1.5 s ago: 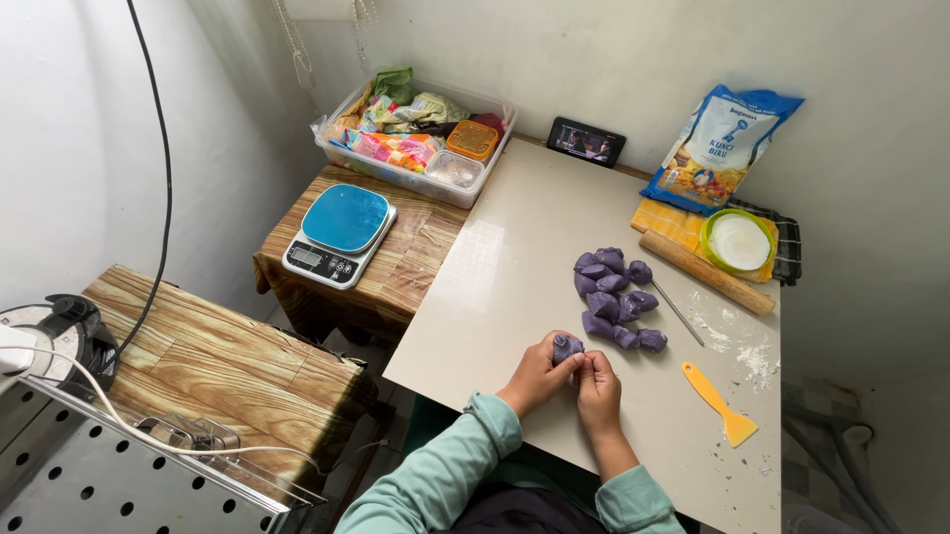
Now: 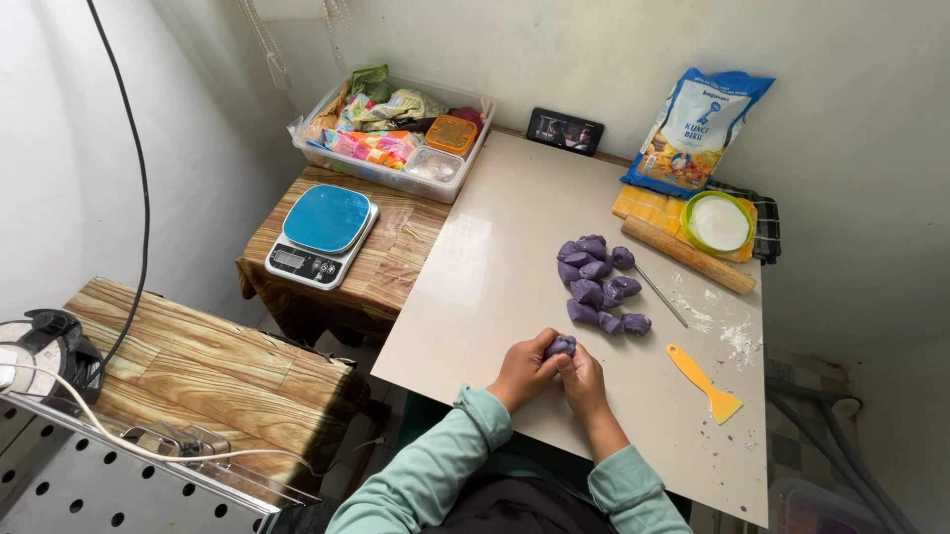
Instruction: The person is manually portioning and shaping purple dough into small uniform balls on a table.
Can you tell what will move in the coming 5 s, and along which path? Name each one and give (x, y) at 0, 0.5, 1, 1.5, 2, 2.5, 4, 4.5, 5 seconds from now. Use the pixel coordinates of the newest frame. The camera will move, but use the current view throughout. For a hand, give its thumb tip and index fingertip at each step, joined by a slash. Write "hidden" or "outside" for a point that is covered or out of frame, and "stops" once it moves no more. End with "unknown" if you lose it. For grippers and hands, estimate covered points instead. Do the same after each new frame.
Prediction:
purple dough piece: (561, 347) (565, 357) (565, 355) (575, 347) (575, 350) (552, 338) (543, 340) (560, 365) (574, 350)
left hand: (564, 355)/(561, 348) (569, 384)/(570, 334) (575, 364)/(573, 345) (578, 375)/(575, 341) (579, 365)/(573, 332) (546, 342)/(557, 332) (539, 345)/(551, 319) (561, 365)/(574, 323) (578, 371)/(573, 336)
right hand: (558, 350)/(557, 356) (582, 345)/(571, 362) (586, 344)/(561, 364) (563, 345)/(562, 332) (582, 342)/(566, 343) (554, 356)/(567, 320) (548, 362)/(549, 330) (545, 370)/(550, 344) (602, 354)/(574, 333)

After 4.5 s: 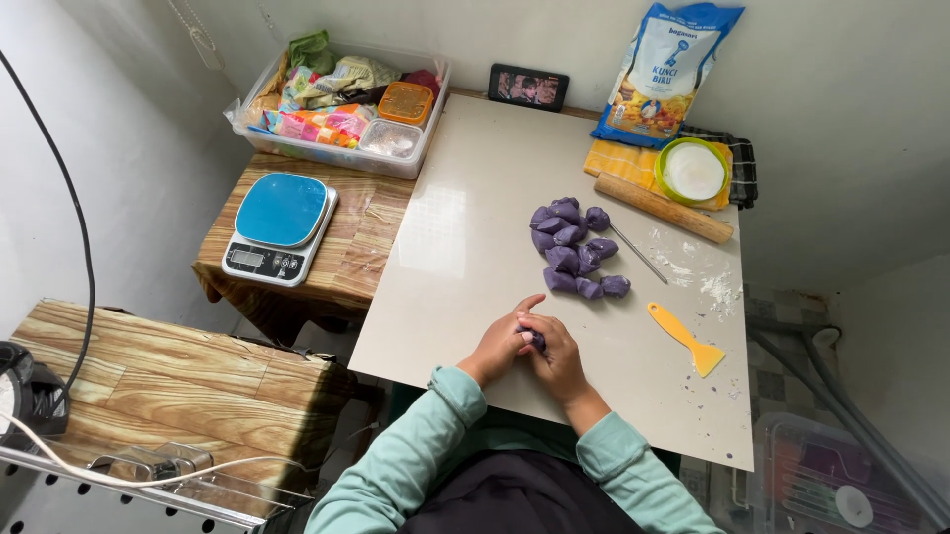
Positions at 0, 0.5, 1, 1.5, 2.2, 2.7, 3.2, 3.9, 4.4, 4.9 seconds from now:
purple dough piece: (534, 338) (549, 320) (523, 316) (548, 318) (535, 316) (539, 317) (543, 323) (529, 320) hidden hidden
left hand: (535, 338)/(547, 292) (554, 341)/(547, 305) (518, 315)/(526, 310) (542, 336)/(545, 298) (541, 327)/(544, 309) (533, 340)/(540, 296) (556, 341)/(552, 305) (535, 328)/(541, 319) (458, 308)/(525, 302) (416, 287)/(434, 281)
right hand: (519, 345)/(522, 318) (576, 322)/(548, 301) (519, 335)/(529, 291) (550, 318)/(546, 301) (533, 322)/(542, 287) (534, 322)/(541, 288) (561, 312)/(550, 295) (527, 352)/(531, 298) (596, 306)/(571, 328) (490, 343)/(491, 303)

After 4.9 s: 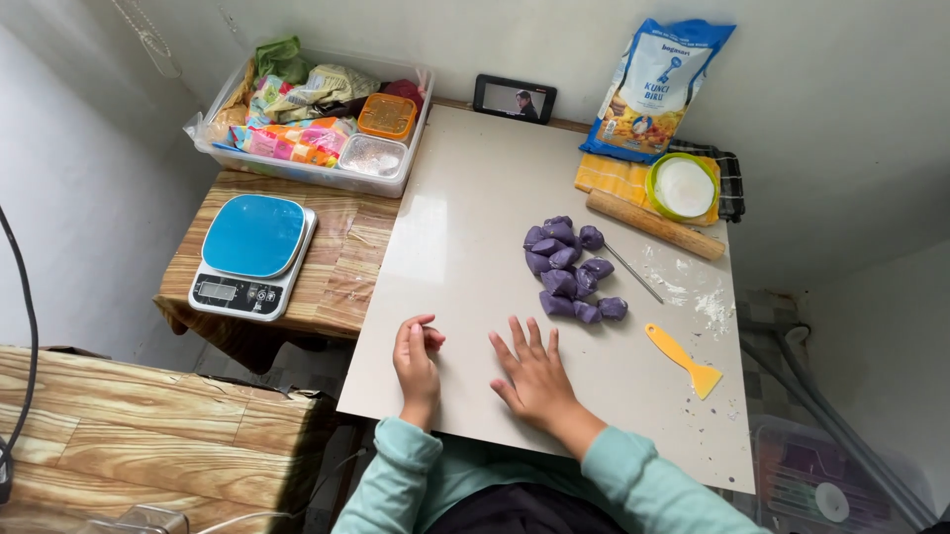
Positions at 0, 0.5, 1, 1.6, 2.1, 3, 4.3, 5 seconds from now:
left hand: (413, 326)/(432, 318) (424, 328)/(438, 316) (434, 334)/(448, 330) (438, 329)/(452, 322) (435, 329)/(450, 325) (438, 326)/(448, 319) (445, 329)/(456, 326) (450, 334)/(460, 331)
right hand: (493, 381)/(492, 337) (447, 311)/(465, 255) (509, 423)/(519, 407) (475, 374)/(487, 313) (461, 335)/(481, 322) (447, 304)/(461, 265) (471, 308)/(502, 309) (503, 404)/(533, 413)

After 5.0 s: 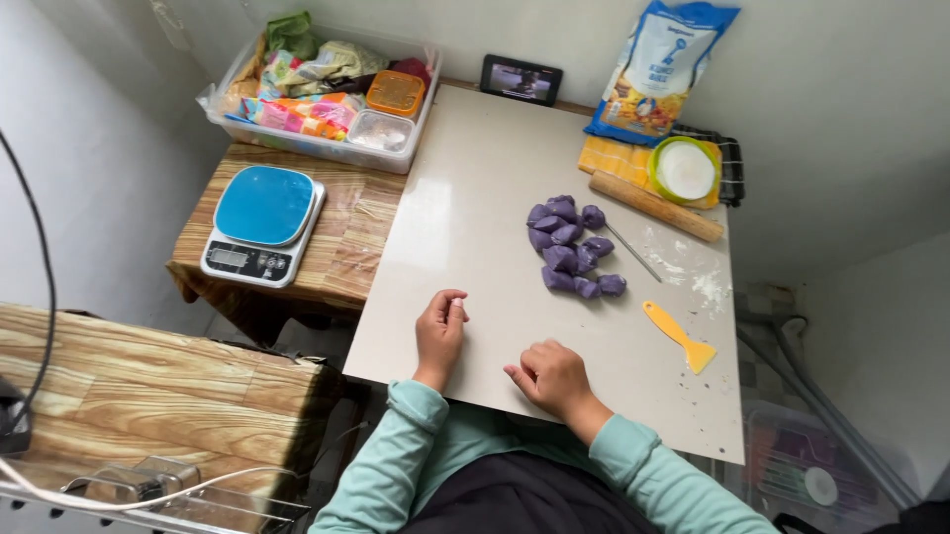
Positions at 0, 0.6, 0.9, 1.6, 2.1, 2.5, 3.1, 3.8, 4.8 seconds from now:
purple dough piece: hidden hidden hidden hidden hidden (550, 354) (514, 326) (542, 316) (519, 333)
left hand: (455, 300)/(465, 297) (456, 302)/(466, 298) (458, 305)/(468, 302) (459, 296)/(467, 294) (461, 302)/(469, 300) (464, 299)/(472, 297) (464, 302)/(472, 301) (529, 311)/(534, 292) (494, 294)/(509, 324)
right hand: (505, 368)/(534, 379) (477, 289)/(498, 288) (500, 327)/(522, 334) (464, 250)/(490, 245) (502, 337)/(496, 311) (530, 376)/(521, 348) (490, 330)/(497, 296) (545, 339)/(549, 312) (509, 342)/(517, 327)

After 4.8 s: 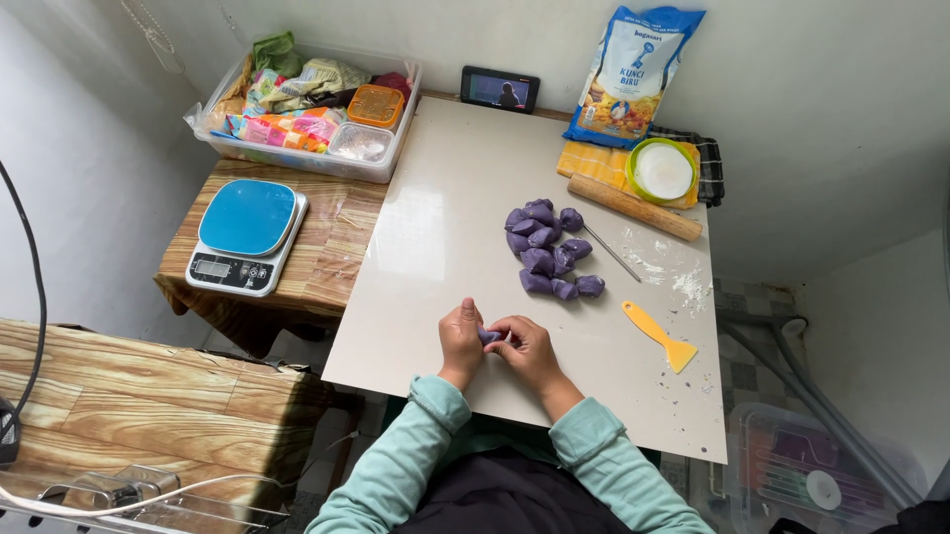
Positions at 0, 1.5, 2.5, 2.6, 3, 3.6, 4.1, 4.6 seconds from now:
purple dough piece: (491, 337) (485, 332) (496, 311) (497, 311) (509, 316) (504, 314) (515, 314) (499, 317)
left hand: (466, 299)/(483, 328) (482, 313)/(479, 282) (498, 315)/(501, 295) (496, 315)/(501, 296) (518, 336)/(507, 289) (497, 314)/(510, 297) (519, 326)/(507, 296) (492, 313)/(503, 296)
right hand: (480, 346)/(489, 331) (475, 346)/(475, 312) (504, 323)/(504, 302) (505, 322)/(503, 301) (520, 308)/(518, 301) (503, 326)/(505, 298) (528, 312)/(516, 301) (501, 340)/(503, 296)

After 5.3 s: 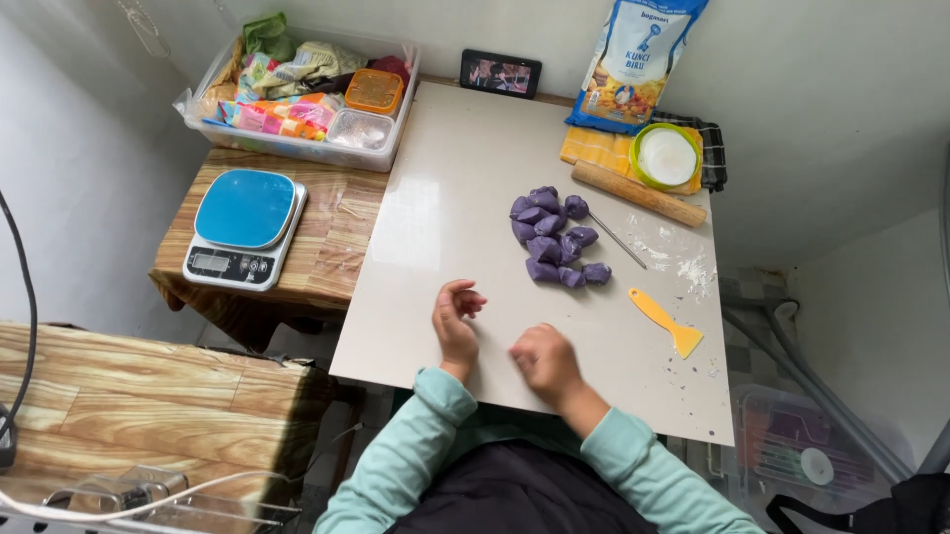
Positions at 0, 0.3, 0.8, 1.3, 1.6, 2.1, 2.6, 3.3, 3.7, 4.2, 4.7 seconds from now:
left hand: (440, 295)/(472, 284) (375, 275)/(395, 263) (394, 272)/(412, 267) (396, 273)/(412, 269) (402, 271)/(414, 266) (406, 272)/(417, 268) stops
right hand: (506, 350)/(515, 360) (453, 313)/(461, 277) (443, 262)/(450, 239) (472, 343)/(471, 325) (457, 262)/(460, 231) (458, 304)/(452, 285) (473, 322)/(466, 312) (464, 281)/(479, 266) (491, 340)/(521, 351) (430, 279)/(450, 223) (482, 336)/(482, 310)

